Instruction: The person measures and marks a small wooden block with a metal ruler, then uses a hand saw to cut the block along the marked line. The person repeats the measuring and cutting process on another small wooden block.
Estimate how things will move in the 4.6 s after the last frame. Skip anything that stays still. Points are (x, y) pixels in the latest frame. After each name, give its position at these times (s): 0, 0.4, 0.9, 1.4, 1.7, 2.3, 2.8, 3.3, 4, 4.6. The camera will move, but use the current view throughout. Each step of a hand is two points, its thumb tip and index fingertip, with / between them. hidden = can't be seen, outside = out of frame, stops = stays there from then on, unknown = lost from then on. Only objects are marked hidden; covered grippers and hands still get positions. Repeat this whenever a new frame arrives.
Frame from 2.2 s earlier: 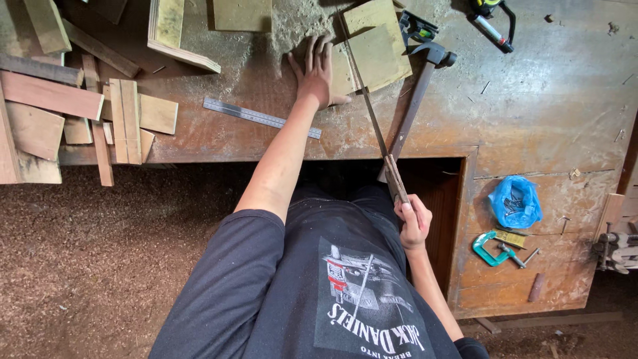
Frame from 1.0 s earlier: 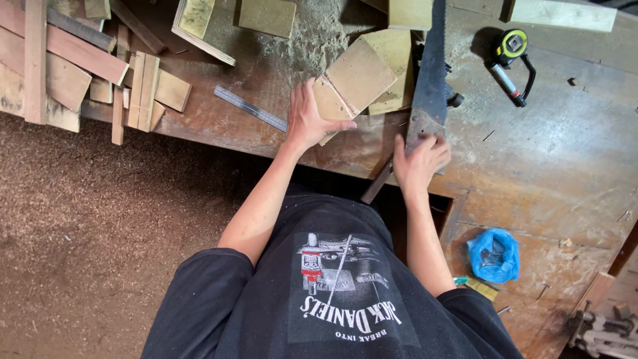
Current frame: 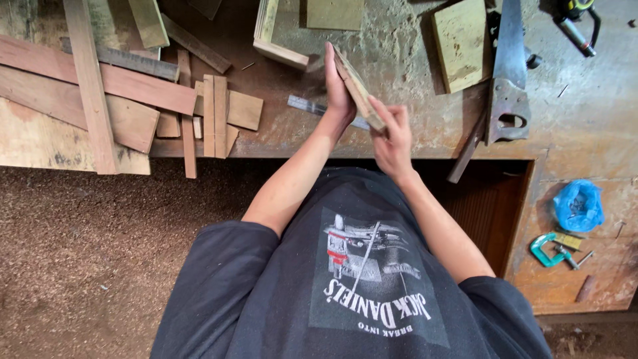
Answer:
small wooden block with a saw groove: (359, 88) (391, 89) (385, 83) (388, 88) (387, 80) (376, 86) (405, 89) (385, 72) (385, 78) (378, 94)
left hand: (325, 49)/(347, 44) (372, 79)/(369, 69) (361, 95)/(381, 84) (375, 92)/(363, 75) (353, 96)/(360, 89) (351, 93)/(347, 67) (378, 131)/(377, 135) (384, 81)/(377, 67) (357, 91)/(373, 93) (350, 97)/(364, 101)
right hand: (373, 127)/(377, 103) (434, 90)/(426, 84) (451, 85)/(459, 76) (460, 90)/(465, 65) (449, 104)/(456, 105) (417, 116)/(411, 115) (416, 113)/(416, 91) (428, 100)/(445, 80) (442, 60)/(437, 63) (426, 96)/(419, 76)

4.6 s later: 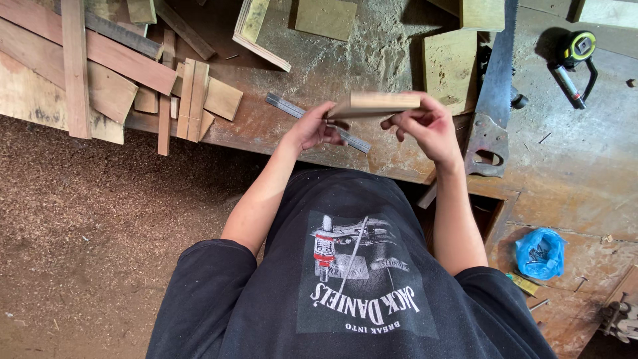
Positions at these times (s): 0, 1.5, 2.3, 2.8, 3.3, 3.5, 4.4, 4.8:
small wooden block with a saw groove: (371, 105) (326, 80) stops
metal ruler: (318, 123) (307, 121) (321, 114) (322, 107) stops
left hand: (334, 104)/(349, 110) (267, 116)/(266, 103) (262, 98)/(257, 87) (259, 98)/(261, 78) (262, 92)/(264, 80) (262, 89)/(267, 81) (265, 88)/(269, 81) (268, 95)/(271, 81)
right hand: (400, 117)/(398, 96) (336, 123)/(335, 117) (355, 126)/(362, 123) (361, 119)/(371, 115) (358, 121)/(370, 117) (356, 119)/(373, 114) (328, 116)/(329, 107) (333, 116)/(335, 107)

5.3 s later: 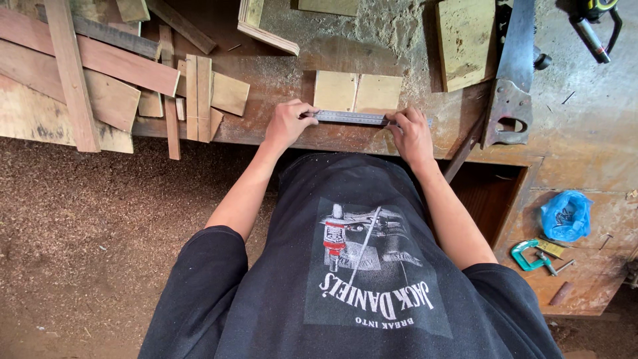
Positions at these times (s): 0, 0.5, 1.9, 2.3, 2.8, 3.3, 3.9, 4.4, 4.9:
metal ruler: (370, 120) (374, 120) (384, 83) (384, 83) (384, 83) (383, 84) (382, 83) (381, 82) (374, 85)
left hand: (316, 122)/(315, 109) (315, 120)/(318, 80) (323, 88)/(324, 75) (324, 85)/(324, 72) (322, 85)/(323, 72) (318, 84)/(322, 74) (320, 86)/(323, 75) (319, 84)/(321, 74) (316, 93)/(314, 80)
right hand: (389, 127)/(390, 117) (386, 128)/(396, 100) (402, 89)/(401, 76) (402, 88)/(402, 77) (402, 89)/(401, 77) (403, 88)/(402, 76) (402, 88)/(402, 76) (402, 87)/(402, 77) (396, 89)/(418, 73)

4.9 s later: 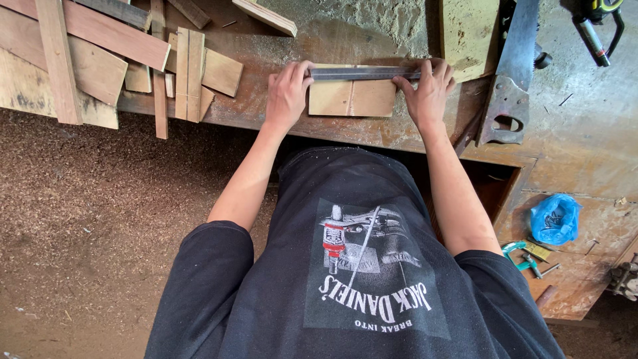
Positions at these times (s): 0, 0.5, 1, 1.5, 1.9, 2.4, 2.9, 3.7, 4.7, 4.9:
metal ruler: (372, 73) (373, 98) (386, 62) (376, 53) stops
left hand: (312, 77)/(310, 64) (312, 131)/(313, 119) (360, 136)/(354, 128) (359, 120)/(353, 115) (359, 124)/(351, 115) (361, 127)/(351, 117) (356, 124)/(350, 118) (355, 122)/(351, 116) (355, 122)/(344, 119) (355, 121)/(344, 119)
right hand: (394, 80)/(418, 64) (414, 60)/(433, 42) (374, 85)/(375, 70) (361, 93)/(378, 76) (352, 98)/(382, 69) (373, 71)/(379, 64) (371, 74)/(377, 67) stops

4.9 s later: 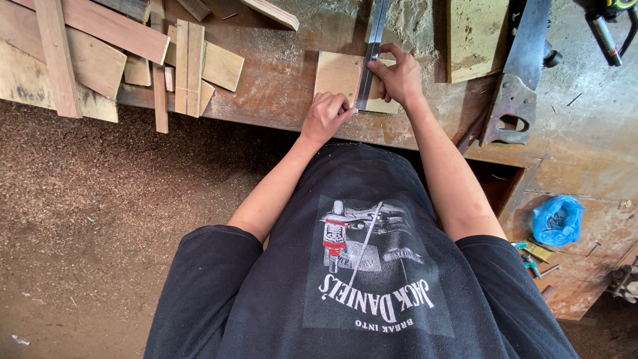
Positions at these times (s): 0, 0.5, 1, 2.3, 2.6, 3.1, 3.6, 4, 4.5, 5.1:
metal ruler: (375, 44) (374, 44) (379, 45) (431, 83) (426, 83) (443, 86) (432, 74) stops
left hand: (355, 110)/(344, 108) (355, 110)/(344, 107) (354, 111)/(343, 106) (365, 113)/(360, 72) (364, 93)/(355, 60) (360, 80)/(361, 70) (365, 73)/(364, 60) (368, 69)/(372, 58) (369, 67)/(372, 55) (370, 67)/(373, 53)
right hand: (371, 63)/(376, 54) (371, 63)/(383, 46) (375, 63)/(386, 44) (415, 79)/(418, 85) (416, 81)/(415, 84) (428, 81)/(431, 83) (421, 71)/(421, 79) (419, 75)/(431, 86) (417, 66)/(418, 65) (416, 67)/(415, 71)

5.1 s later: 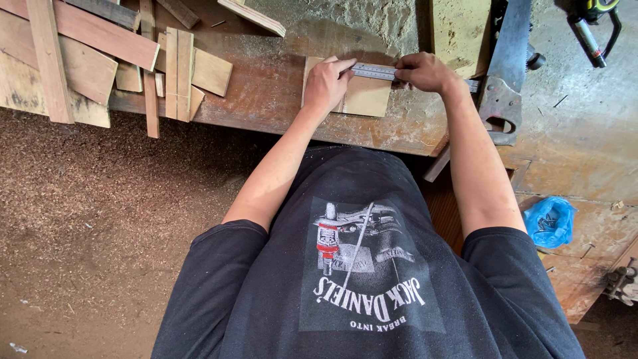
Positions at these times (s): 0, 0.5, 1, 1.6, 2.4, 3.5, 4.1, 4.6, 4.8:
small wooden block with a saw groove: (347, 87) (347, 87) (326, 97) (324, 97) (314, 98) (316, 85) (306, 86) (275, 87) (280, 89)
metal ruler: (416, 77) (415, 77) (390, 102) (390, 102) (358, 101) (352, 82) (373, 111) (378, 118) (357, 118)
left hand: (351, 73)/(354, 60) (351, 71)/(352, 59) (335, 84)/(339, 74) (332, 84)/(337, 75) (286, 83)/(277, 64) (293, 101)/(276, 53) (331, 82)/(283, 28) (297, 117)/(298, 56) (298, 125)/(298, 62)
right hand: (398, 72)/(398, 75) (398, 72)/(397, 73) (376, 96)/(379, 100) (375, 92)/(377, 101) (343, 88)/(344, 93) (350, 74)/(346, 78) (366, 95)/(367, 102) (358, 112)/(360, 118) (337, 111)/(342, 118)

